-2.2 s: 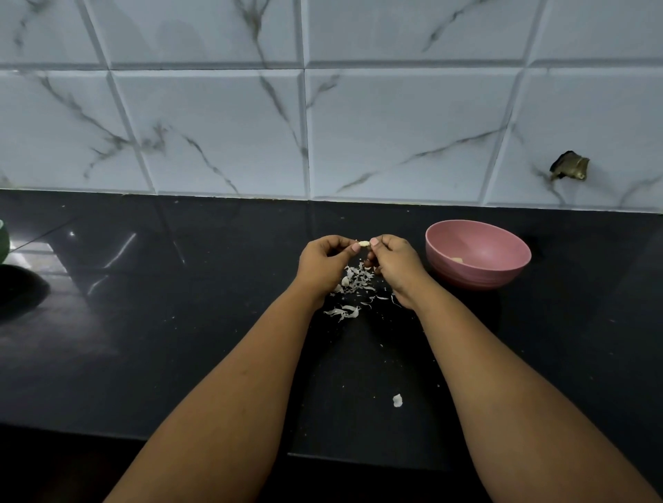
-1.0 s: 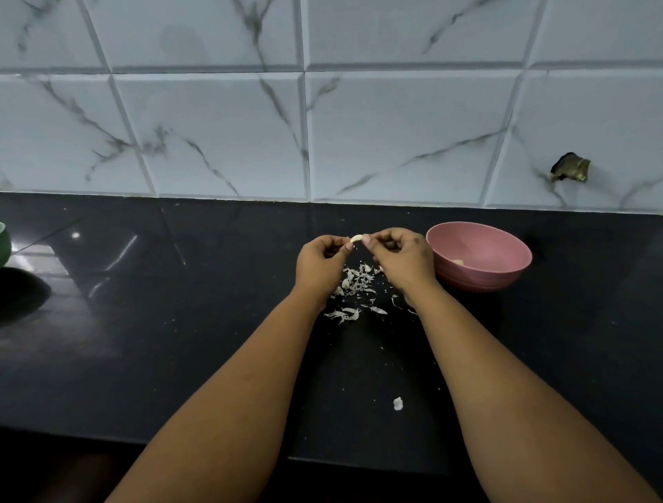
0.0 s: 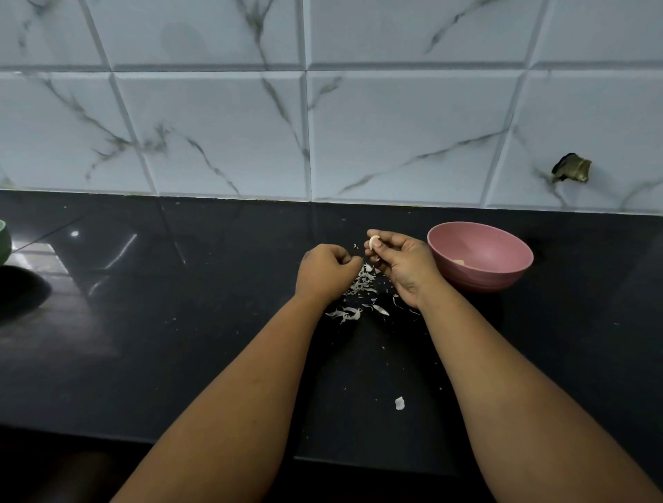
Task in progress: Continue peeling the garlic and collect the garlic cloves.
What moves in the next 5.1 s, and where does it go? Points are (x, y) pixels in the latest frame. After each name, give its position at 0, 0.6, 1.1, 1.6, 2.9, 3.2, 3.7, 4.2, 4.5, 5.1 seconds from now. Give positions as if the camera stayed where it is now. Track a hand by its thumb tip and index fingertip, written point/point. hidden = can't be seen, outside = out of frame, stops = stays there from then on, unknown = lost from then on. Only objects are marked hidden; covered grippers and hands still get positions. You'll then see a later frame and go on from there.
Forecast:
slender pale garlic clove: (373, 241) (363, 243) (363, 243) hidden (354, 246) (357, 241) (355, 245) (361, 245) stops
left hand: (353, 258)/(343, 276) (361, 245)/(363, 247) (360, 247)/(364, 249) (356, 249)/(361, 247) (348, 250)/(353, 248) (356, 246)/(357, 247) (349, 246)/(353, 247) (351, 245)/(356, 250) (345, 237)/(357, 244) (371, 252)/(359, 243)
right hand: (371, 242)/(366, 234) (366, 246)/(363, 246) (367, 241)/(365, 247) (362, 239)/(363, 242) (357, 251)/(357, 247) (363, 248)/(362, 244) (358, 249)/(355, 243) (364, 249)/(354, 238) (368, 241)/(362, 236) (366, 242)/(362, 237)

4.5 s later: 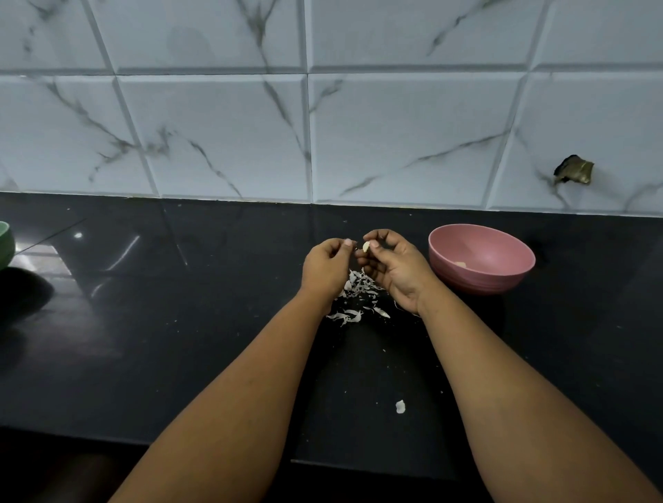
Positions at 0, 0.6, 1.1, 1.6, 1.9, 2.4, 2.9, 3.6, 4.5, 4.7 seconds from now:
left hand: (346, 239)/(358, 246) (372, 254)/(360, 245) (354, 248)/(360, 243) (360, 250)/(364, 244) (359, 248)/(363, 239) (357, 245)/(360, 241) (360, 248)/(360, 248) (351, 249)/(358, 250) (346, 247)/(353, 251) (348, 245)/(353, 251)
right hand: (369, 243)/(363, 239) (367, 244)/(363, 239) (357, 251)/(363, 247) (367, 246)/(362, 248) (368, 245)/(363, 241) (364, 250)/(372, 229) stops

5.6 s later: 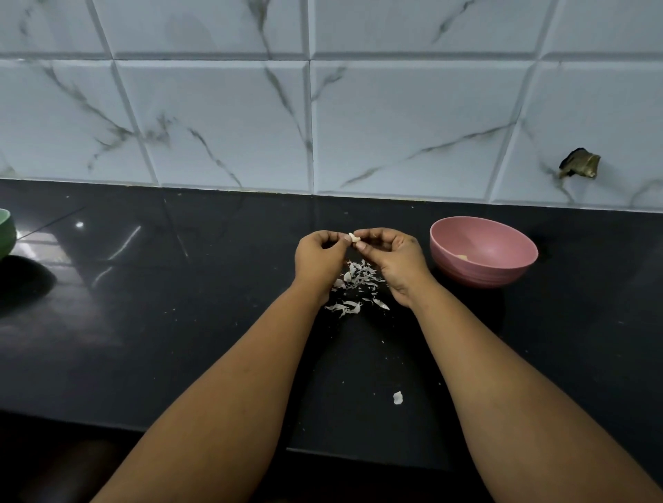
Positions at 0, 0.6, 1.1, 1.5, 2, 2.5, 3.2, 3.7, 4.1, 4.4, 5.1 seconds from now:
slender pale garlic clove: (353, 238) (357, 236) (360, 235) (359, 239) (358, 237) (356, 237) (365, 233) (366, 233) (362, 236) (365, 232) (367, 233)
left hand: (347, 236)/(350, 241) (348, 237)/(353, 243) (359, 238)/(358, 233) (350, 234)/(353, 236) (353, 238)/(352, 235) (352, 236)/(353, 235) (348, 233)/(349, 242) (365, 234)/(357, 234) (363, 237)/(361, 247) (359, 240)/(357, 249) (354, 256)/(351, 252)
right hand: (355, 246)/(355, 235) (360, 242)/(358, 232) (362, 240)/(360, 233) (364, 242)/(361, 233) (361, 241)/(359, 236) (362, 241)/(355, 239) (372, 229)/(367, 233) (369, 229)/(371, 238) (366, 230)/(363, 237) (371, 226)/(369, 236) (372, 228)/(371, 238)

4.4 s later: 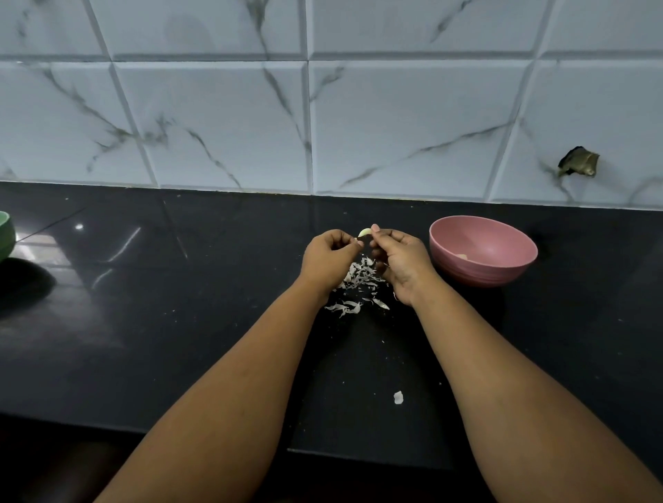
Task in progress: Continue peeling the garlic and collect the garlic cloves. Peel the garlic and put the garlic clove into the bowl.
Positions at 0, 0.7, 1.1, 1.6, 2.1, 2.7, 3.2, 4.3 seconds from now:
left hand: (358, 240)/(357, 249) (354, 256)/(351, 252) (352, 256)/(347, 246) (366, 244)/(359, 234) (354, 238)/(354, 245) (356, 242)/(358, 246) (348, 235)/(352, 240) (349, 237)/(353, 236)
right hand: (370, 226)/(368, 236) (371, 228)/(370, 238) (370, 227)/(369, 237) (368, 229)/(365, 238) (358, 240)/(362, 233) (359, 241)/(357, 235) (378, 232)/(373, 225) (469, 215)/(456, 196)

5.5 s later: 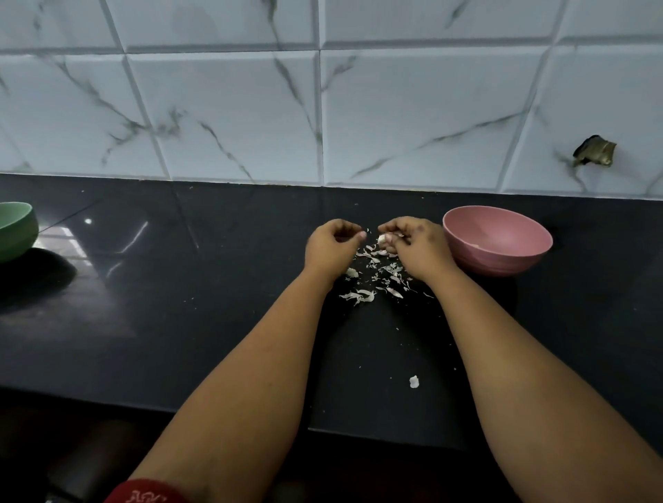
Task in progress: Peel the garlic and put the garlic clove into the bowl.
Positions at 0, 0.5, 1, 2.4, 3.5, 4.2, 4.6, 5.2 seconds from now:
small plump garlic clove: (381, 239) (366, 232) (368, 234) (385, 225) (374, 230) (373, 227) stops
left hand: (365, 231)/(361, 232) (371, 234)/(370, 230) (370, 237)/(368, 237) (353, 230)/(337, 239) (357, 233)/(349, 232) (377, 231)/(372, 233) stops
right hand: (390, 236)/(380, 232) (398, 225)/(388, 221) (369, 234)/(372, 224) (384, 226)/(383, 219) (380, 234)/(377, 237) (378, 229)/(374, 229) (373, 227)/(370, 221) (370, 231)/(363, 219)

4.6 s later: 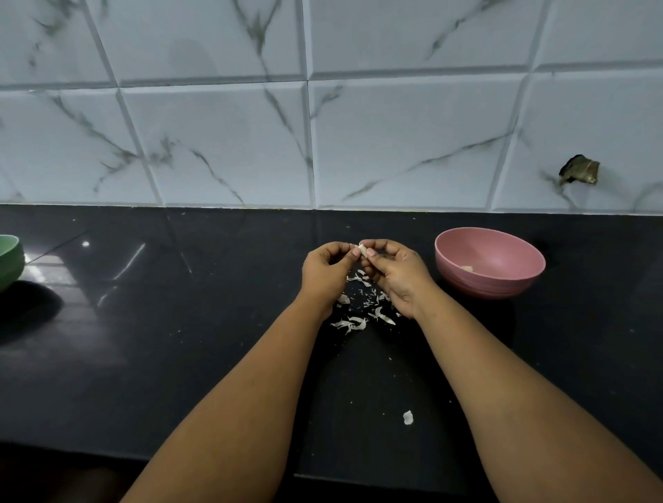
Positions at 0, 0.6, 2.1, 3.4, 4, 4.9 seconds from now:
left hand: (358, 251)/(361, 252) (352, 252)/(359, 255) (358, 251)/(361, 249) (356, 252)/(360, 251) (363, 248)/(365, 250) (350, 248)/(356, 269)

